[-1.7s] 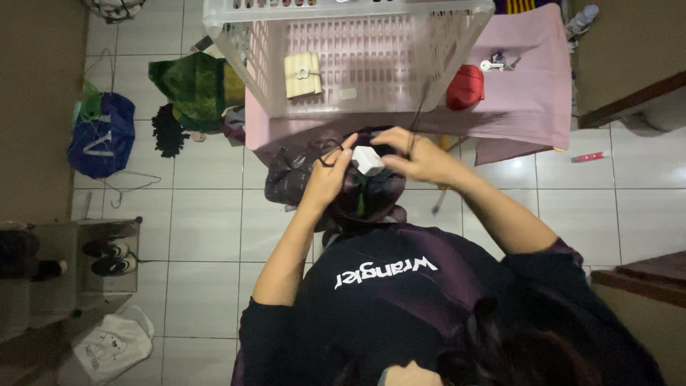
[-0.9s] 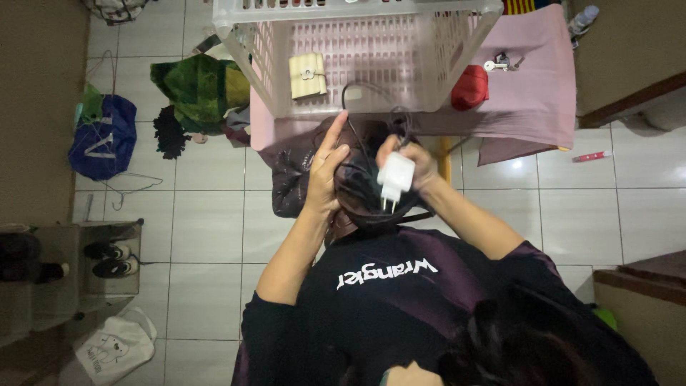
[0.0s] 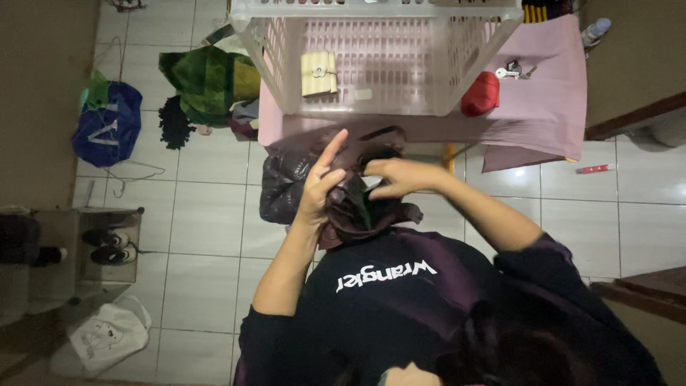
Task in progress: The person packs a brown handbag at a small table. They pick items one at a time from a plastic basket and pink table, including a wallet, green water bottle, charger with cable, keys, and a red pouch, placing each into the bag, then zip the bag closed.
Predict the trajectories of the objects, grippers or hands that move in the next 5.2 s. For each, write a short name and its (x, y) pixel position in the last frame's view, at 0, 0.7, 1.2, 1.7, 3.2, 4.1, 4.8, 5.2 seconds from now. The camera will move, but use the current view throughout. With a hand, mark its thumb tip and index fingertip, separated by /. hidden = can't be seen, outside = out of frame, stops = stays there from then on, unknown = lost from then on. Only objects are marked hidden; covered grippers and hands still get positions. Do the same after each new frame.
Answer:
brown handbag: (338, 191) (353, 190) (314, 197) (300, 197) (358, 187) (357, 185) (362, 186) (367, 186)
small cream wallet: (318, 73) (318, 73) (318, 73) (311, 60) (389, 185) (391, 177) hidden hidden
tan leather wallet: hidden hidden outside outside hidden (538, 27) (424, 137) (384, 175)
left hand: (344, 175)/(347, 132) (295, 187)/(283, 175) (306, 183)/(319, 181) (286, 188)/(299, 183) (348, 164)/(362, 161) (350, 159)/(361, 157) (356, 170)/(368, 166) (338, 170)/(350, 163)
right hand: (379, 194)/(375, 178) (420, 154)/(424, 155) (359, 83)/(367, 76) (318, 67)/(348, 45) unknown

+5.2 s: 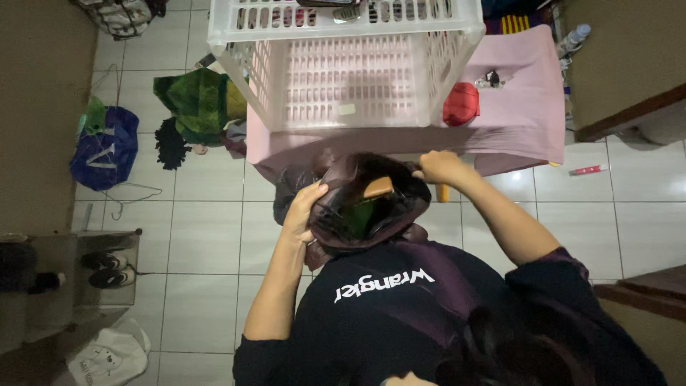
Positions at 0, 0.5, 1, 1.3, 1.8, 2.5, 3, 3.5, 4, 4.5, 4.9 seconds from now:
brown handbag: (359, 202) (335, 204) (334, 205) (336, 196) (364, 187) (384, 194) (382, 194) (374, 196) (363, 196) (388, 195) (386, 187)
tan leather wallet: (377, 189) (368, 195) (368, 194) (374, 193) (384, 192) (397, 190) (394, 190) (389, 188) (384, 187) (375, 186) (376, 186)
black wallet: (325, 3) outside (415, 11) (374, 189) hidden hidden hidden hidden hidden hidden hidden
red pouch: (461, 104) (461, 104) (461, 104) (461, 104) (461, 104) (463, 98) (479, 102) (427, 143) (373, 186) hidden hidden
left hand: (328, 189)/(339, 181) (336, 194)/(349, 185) (330, 186)/(343, 178) (345, 182)/(357, 172) (388, 195)/(397, 186) (382, 182)/(393, 176) (376, 179)/(387, 172) (375, 180)/(387, 174) (347, 180)/(358, 173) (340, 180)/(346, 179) (369, 172)/(380, 173)
right hand: (412, 176)/(421, 167) (348, 18)/outside (459, 65)/(452, 35) (391, 197)/(373, 186) (373, 208)/(364, 197) (456, 101)/(481, 101) (478, 106)/(478, 103) (387, 207)/(380, 196) (412, 191)/(420, 197) (454, 177)/(460, 190) (490, 91)/(492, 92)

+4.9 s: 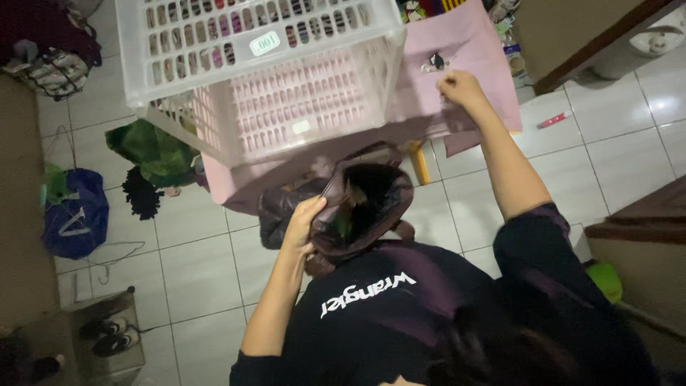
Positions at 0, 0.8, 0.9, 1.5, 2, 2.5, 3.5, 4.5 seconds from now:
brown handbag: (345, 211) (348, 199) (348, 198) (354, 203) (350, 209) (353, 204) (363, 192) (366, 195)
tan leather wallet: (345, 197) (349, 185) (351, 184) hidden hidden hidden hidden hidden
bunch of keys: (433, 63) (434, 74) (434, 68) (434, 91) (377, 196) hidden hidden hidden
small metal nail clipper: hidden hidden hidden (434, 72) (434, 72) (434, 72) (433, 71) (450, 50)
left hand: (324, 201)/(336, 198) (324, 197)/(335, 193) (324, 197)/(335, 194) (327, 195)/(336, 194) (330, 193)/(344, 191) (331, 193)/(344, 189) stops
right hand: (435, 87)/(438, 87) (434, 71)/(443, 71) (434, 70)/(442, 70) (440, 98)/(435, 100) (385, 198)/(381, 192) (385, 198)/(378, 194) (427, 74)/(434, 75) (447, 61)/(446, 62)

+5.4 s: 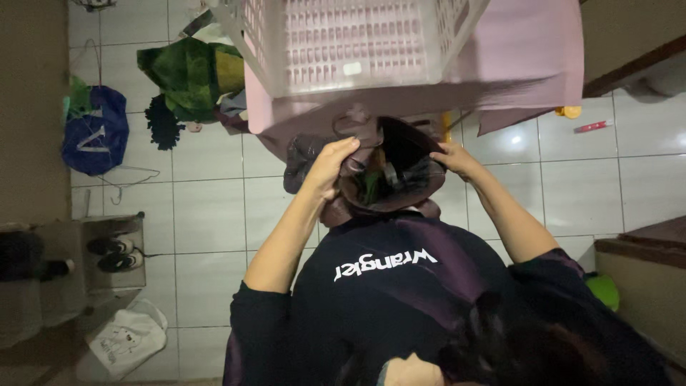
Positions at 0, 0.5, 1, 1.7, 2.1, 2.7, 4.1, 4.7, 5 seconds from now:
brown handbag: (372, 169) (399, 162) (404, 160) (349, 173) (359, 181) (358, 183) (360, 183) (356, 181) (355, 176)
left hand: (356, 142)/(367, 141) (320, 153)/(319, 135) (348, 148)/(346, 124) (350, 160)/(361, 140) (362, 163)/(365, 148) (357, 156)/(350, 147) (361, 168)/(349, 166) (346, 165)/(335, 168) (302, 168)/(293, 170)
right hand: (428, 154)/(426, 151) (477, 139)/(472, 135) (477, 142)/(472, 139) (369, 171)/(358, 164) (371, 170)/(376, 148) (364, 160)/(369, 154) (374, 159)/(378, 169) (373, 162)/(382, 171) (413, 141)/(418, 140)

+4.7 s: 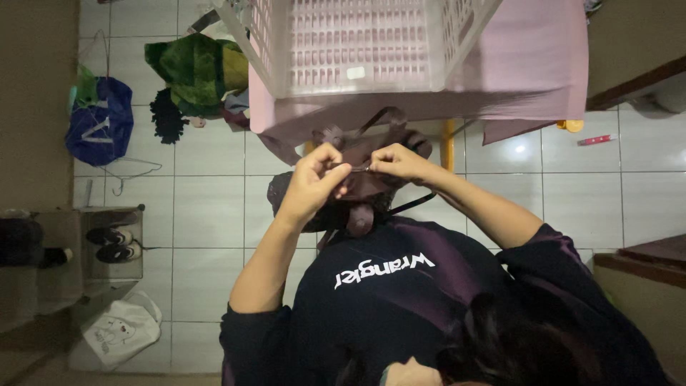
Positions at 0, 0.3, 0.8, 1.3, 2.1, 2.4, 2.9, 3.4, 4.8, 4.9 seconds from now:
brown handbag: (356, 184) (355, 180) (372, 169) (351, 188) (366, 182) (383, 181) (381, 186) (382, 183) (398, 177) (399, 177)
left hand: (348, 168)/(336, 171) (304, 169)/(295, 171) (320, 167)/(308, 168) (337, 178)/(328, 177) (272, 185)/(266, 184) (367, 171)/(360, 155) (390, 168)/(388, 162) (382, 162)/(373, 153) (395, 181)/(401, 169) (396, 180)/(401, 170)
right hand: (373, 167)/(381, 176) (413, 148)/(418, 147) (434, 138)/(442, 138) (415, 141)/(410, 153) (404, 168)/(406, 177) (405, 175)/(408, 184) (428, 178)/(449, 159) (416, 163)/(414, 162) stops

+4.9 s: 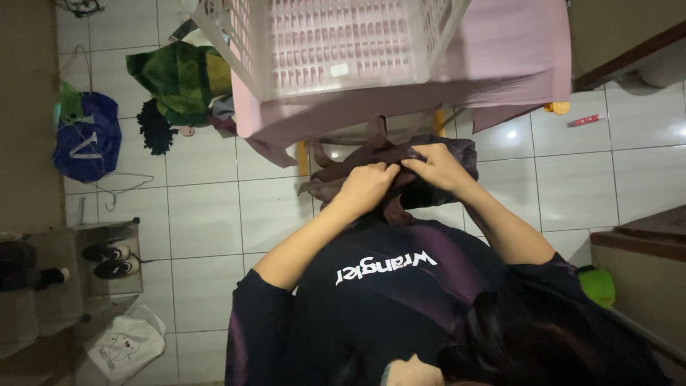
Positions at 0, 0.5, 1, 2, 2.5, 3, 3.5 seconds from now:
brown handbag: (391, 175) (393, 174) (393, 175) (393, 169) (407, 170) (408, 168) (399, 167)
left hand: (389, 179)/(394, 168) (385, 169)/(387, 163) (387, 170)/(386, 164) (331, 175)/(328, 176) (347, 171)/(339, 131) (358, 156)/(371, 156) (363, 141)/(381, 145)
right hand: (407, 161)/(405, 160) (419, 156)/(415, 158) (417, 157)/(412, 157) (438, 149)/(431, 150) (454, 144)/(445, 141) (475, 119)/(472, 122) (417, 192)/(405, 179)

